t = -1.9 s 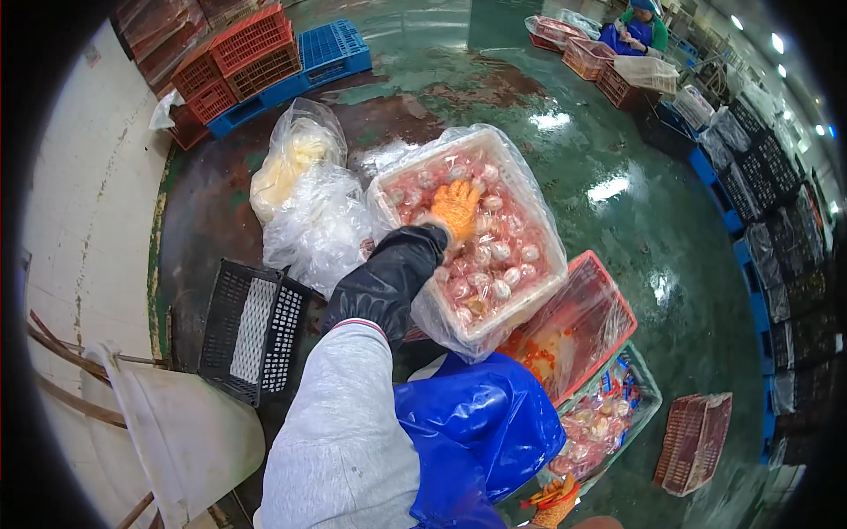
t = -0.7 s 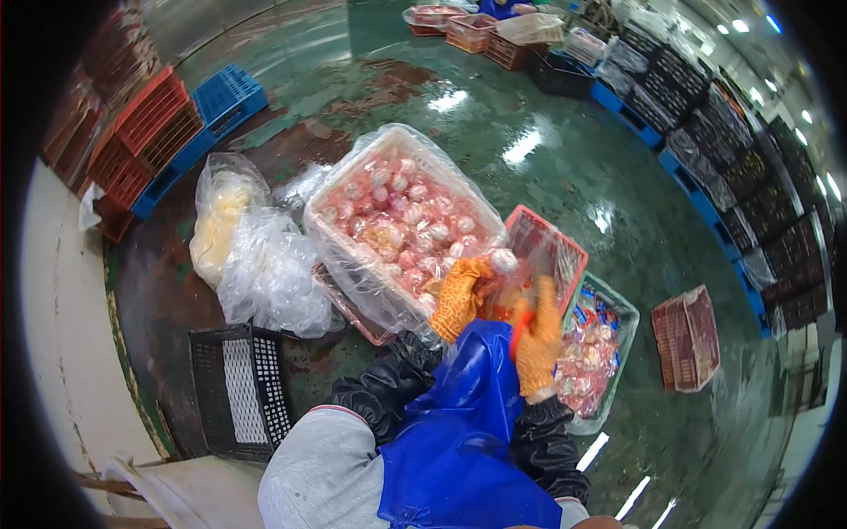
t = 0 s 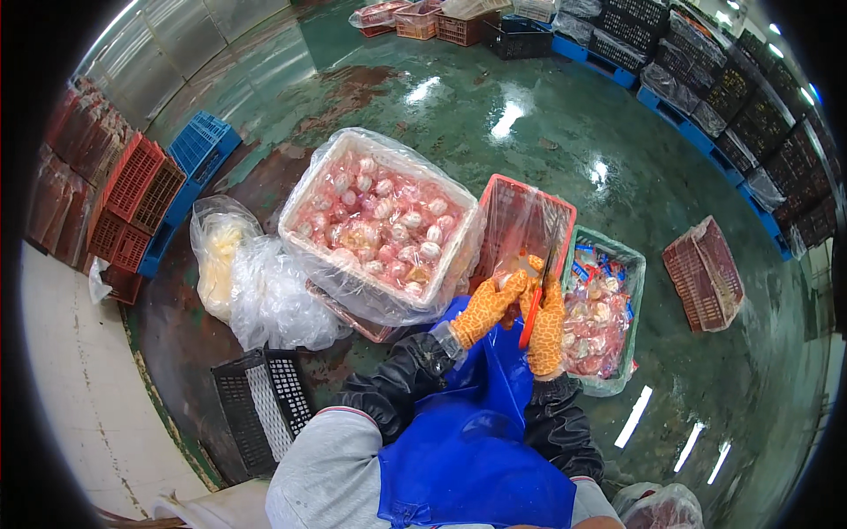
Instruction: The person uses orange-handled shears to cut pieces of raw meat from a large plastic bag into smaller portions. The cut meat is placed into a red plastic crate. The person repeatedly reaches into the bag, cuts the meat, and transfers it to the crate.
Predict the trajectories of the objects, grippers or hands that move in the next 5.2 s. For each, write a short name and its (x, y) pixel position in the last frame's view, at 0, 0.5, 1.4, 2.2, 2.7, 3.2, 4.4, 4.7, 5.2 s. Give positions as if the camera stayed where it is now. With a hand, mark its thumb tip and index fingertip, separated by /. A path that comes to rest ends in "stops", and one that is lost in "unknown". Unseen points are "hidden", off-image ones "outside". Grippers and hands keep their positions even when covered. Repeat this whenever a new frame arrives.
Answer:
orange-handled shears: (537, 294) (530, 311) (523, 298) (559, 320) (569, 341) (556, 342) (545, 289) (528, 295) (533, 293)
plastic-wrapped round food piece: (510, 279) (482, 251) (498, 263) (566, 267) hidden hidden hidden hidden hidden
plastic-wrapped round food piece: hidden hidden hidden hidden hidden (361, 223) (499, 262) (502, 282) (499, 282)
left hand: (520, 277)/(525, 289) (474, 244)/(488, 258) (494, 245)/(501, 264) (462, 247)/(435, 230) (406, 246)/(399, 237) (373, 214)/(373, 221) (482, 292)/(479, 267) (510, 284)/(517, 298) (488, 268)/(502, 280)
right hand: (528, 287)/(534, 266) (512, 306)/(522, 290) (516, 300)/(507, 311) (564, 307)/(551, 298) (569, 335)/(567, 322) (560, 328)/(550, 317) (535, 281)/(539, 265) (517, 287)/(525, 265) (517, 287)/(519, 273)

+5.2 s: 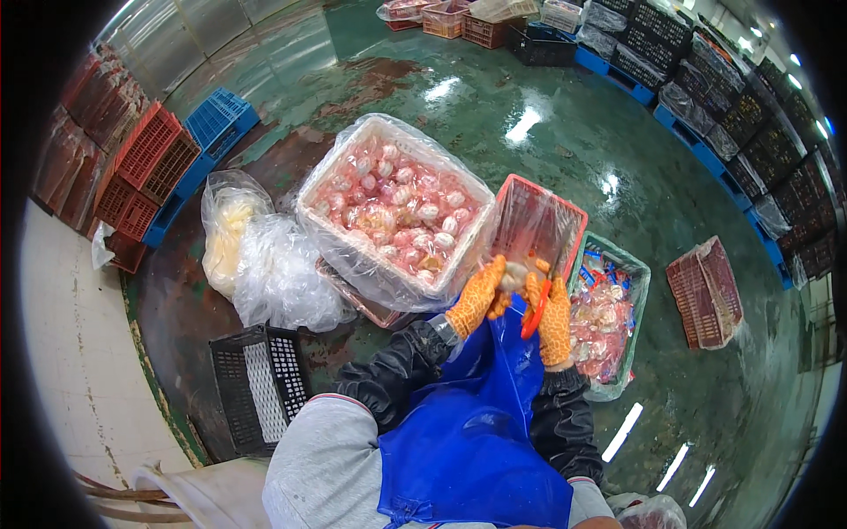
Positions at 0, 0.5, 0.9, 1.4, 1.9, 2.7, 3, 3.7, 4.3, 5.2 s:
orange-handled shears: (544, 288) (521, 315) (528, 310) (527, 303) (520, 309) (573, 337) (555, 311) (541, 288) (544, 297) (516, 309)
plastic-wrapped round food piece: (512, 275) (510, 257) (513, 260) (503, 254) (501, 254) hidden hidden hidden hidden hidden
plastic-wrapped round food piece: hidden hidden hidden hidden hidden (435, 254) (469, 245) (514, 298) (517, 282) (506, 256)
left hand: (502, 261)/(515, 274) (501, 258)/(509, 258) (508, 256)/(514, 265) (499, 246)/(506, 253) (514, 256)/(501, 258) (442, 247)/(435, 237) (444, 241)/(459, 241) (506, 273)/(519, 273) (529, 283)/(527, 299) (502, 252)/(499, 254)
right hand: (529, 281)/(531, 268) (504, 316)/(518, 296) (510, 311)/(517, 298) (541, 289)/(506, 300) (528, 283)/(508, 297) (576, 322)/(565, 312) (546, 303)/(556, 286) (529, 290)/(528, 279) (532, 292)/(538, 276) (505, 308)/(508, 300)

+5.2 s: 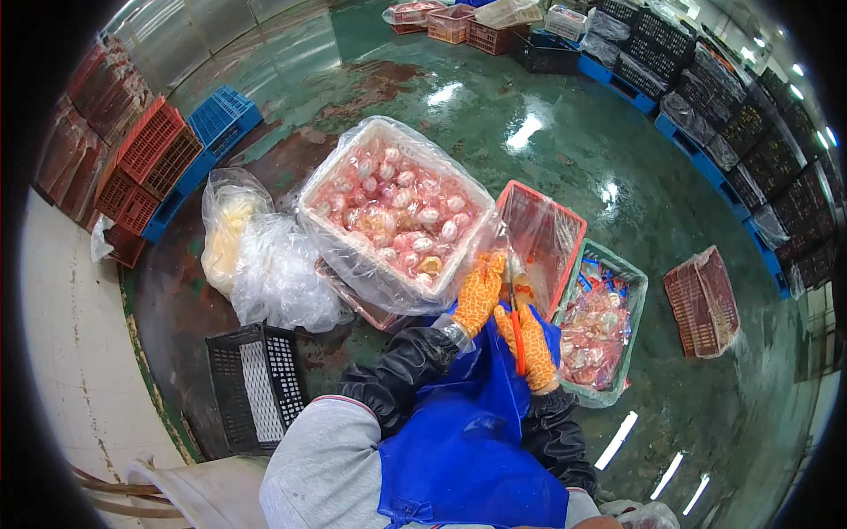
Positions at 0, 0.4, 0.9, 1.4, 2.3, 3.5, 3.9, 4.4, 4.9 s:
orange-handled shears: (515, 315) (526, 318) (514, 316) (570, 348) (547, 332) (517, 337) (519, 330) (526, 323) (537, 322)
left hand: (502, 257)/(499, 260) (499, 260)/(505, 275) (510, 269)/(500, 264) (416, 257)/(410, 241) (472, 282)/(470, 279) (481, 249)/(495, 277) (499, 260)/(498, 282) (505, 268)/(500, 284) (502, 260)/(509, 272)
right hand: (503, 313)/(507, 306) (534, 307)/(505, 315) (525, 294)/(506, 307) (572, 340)/(567, 329) (553, 318)/(538, 308) (499, 337)/(512, 317) (501, 330)/(507, 319) (516, 321)/(510, 321) (546, 304)/(512, 319)

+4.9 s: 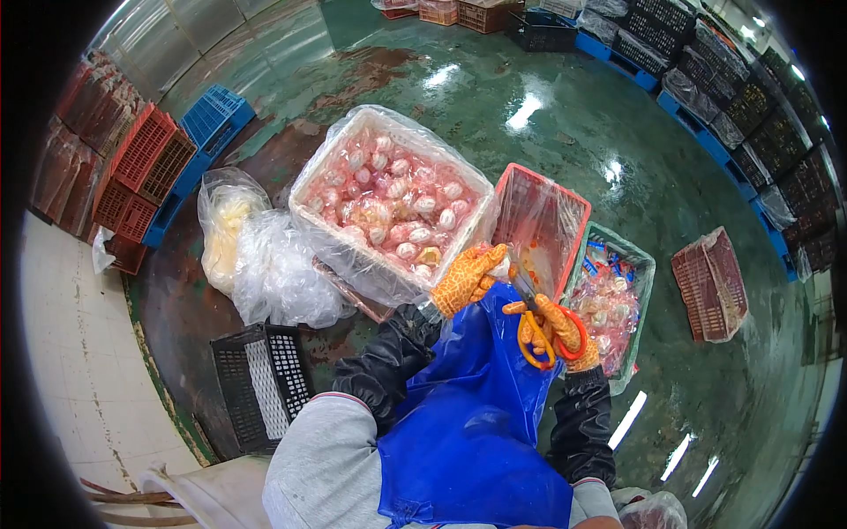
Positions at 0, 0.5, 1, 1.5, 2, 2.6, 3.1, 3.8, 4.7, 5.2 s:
orange-handled shears: (539, 315) (525, 301) (575, 322) (550, 329) (545, 339) (514, 292) (539, 305) (517, 317) (525, 312) (514, 309)
plastic-wrapped round food piece: hidden hidden hidden hidden (371, 214) (494, 251) (511, 287) (496, 258) (494, 266) (488, 258)
left hand: (500, 250)/(508, 263) (501, 246)/(506, 251) (456, 245)/(433, 215) (406, 210)/(396, 207) (387, 217)/(381, 215) (471, 253)/(478, 253) (522, 286)/(529, 295) (486, 248)/(494, 261) (490, 253)/(495, 271) (497, 253)/(493, 252)
right hand: (547, 296)/(513, 311) (543, 278)/(496, 287) (587, 314)/(576, 299) (551, 311)/(541, 301) (542, 325)/(535, 314) (512, 297)/(527, 271) (527, 295)/(538, 273) (495, 321)/(509, 295) (517, 312)/(503, 314) (523, 281)/(494, 300)

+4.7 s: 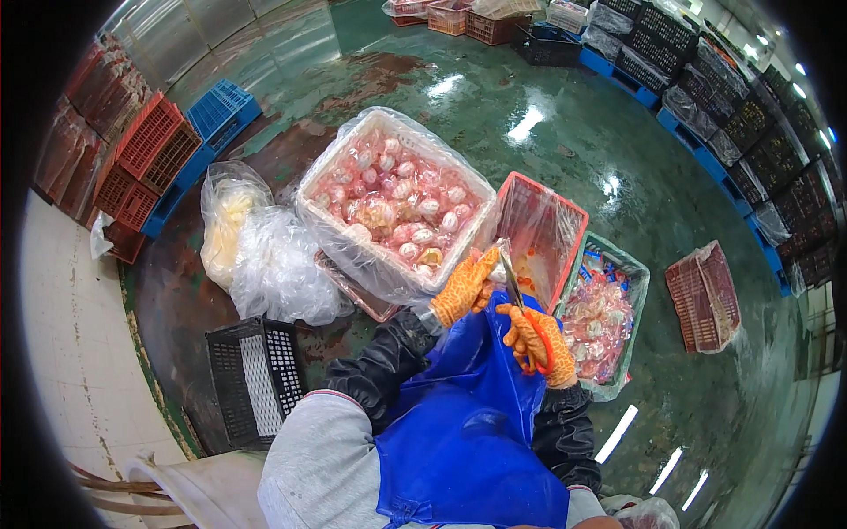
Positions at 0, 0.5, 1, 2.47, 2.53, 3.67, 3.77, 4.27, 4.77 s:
orange-handled shears: (525, 312) (514, 310) (575, 340) (548, 302) (526, 298) (549, 306) (549, 302) (518, 323) (522, 317)
plastic-wrapped round food piece: hidden hidden hidden (481, 251) (494, 260) (520, 282) (519, 282) (491, 248) (509, 262)
left hand: (494, 255)/(497, 273) (500, 256)/(494, 255) (438, 243)/(421, 225) (450, 222)/(472, 224) (458, 226)/(482, 234) (527, 286)/(528, 289) (526, 284)/(527, 287) (482, 242)/(497, 263) (504, 262)/(502, 258)
right hand: (519, 311)/(504, 314) (525, 283)/(495, 301) (576, 331)/(574, 321) (534, 297)/(554, 268) (530, 300)/(544, 271) (534, 304)/(547, 282) (533, 301)/(544, 279) (499, 324)/(512, 302) (505, 313)/(514, 295)

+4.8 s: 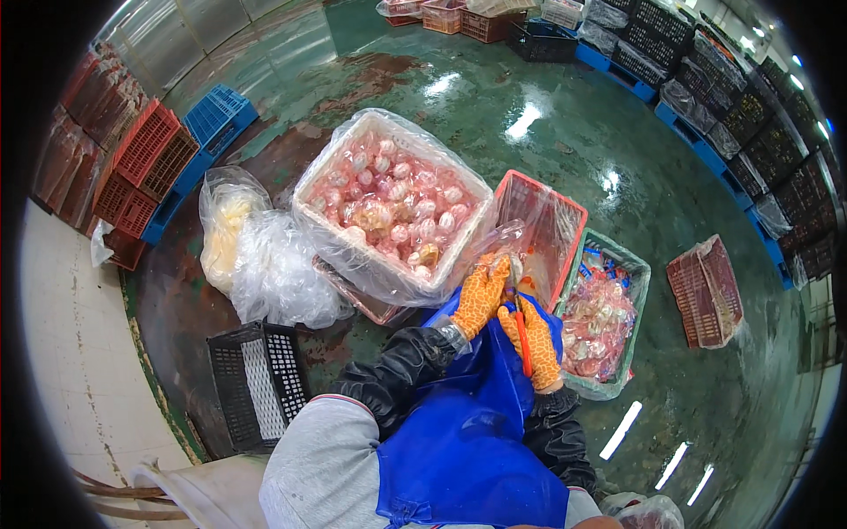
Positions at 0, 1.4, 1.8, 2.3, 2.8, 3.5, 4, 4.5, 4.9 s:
orange-handled shears: (520, 317) (560, 336) (550, 317) (542, 303) (537, 305) (515, 325) (512, 318) (517, 318) (512, 307)
plastic-wrapped round food piece: hidden (427, 229) (445, 224) (496, 284) (509, 291) (478, 252) (499, 265) (494, 264) (491, 254)
left hand: (501, 262)/(500, 258) (431, 229)/(409, 219) (411, 221)/(425, 220) (473, 265)/(489, 267) (521, 297)/(520, 296) (461, 253)/(473, 251) (495, 269)/(495, 261) (490, 252)/(496, 268) (494, 253)/(487, 251)
right hand: (503, 313)/(512, 295) (572, 323)/(561, 312) (539, 317)/(547, 299) (523, 298)/(530, 282) (527, 300)/(537, 281) (497, 323)/(507, 302) (498, 314)/(502, 299) (532, 301)/(496, 310) (524, 283)/(492, 299)

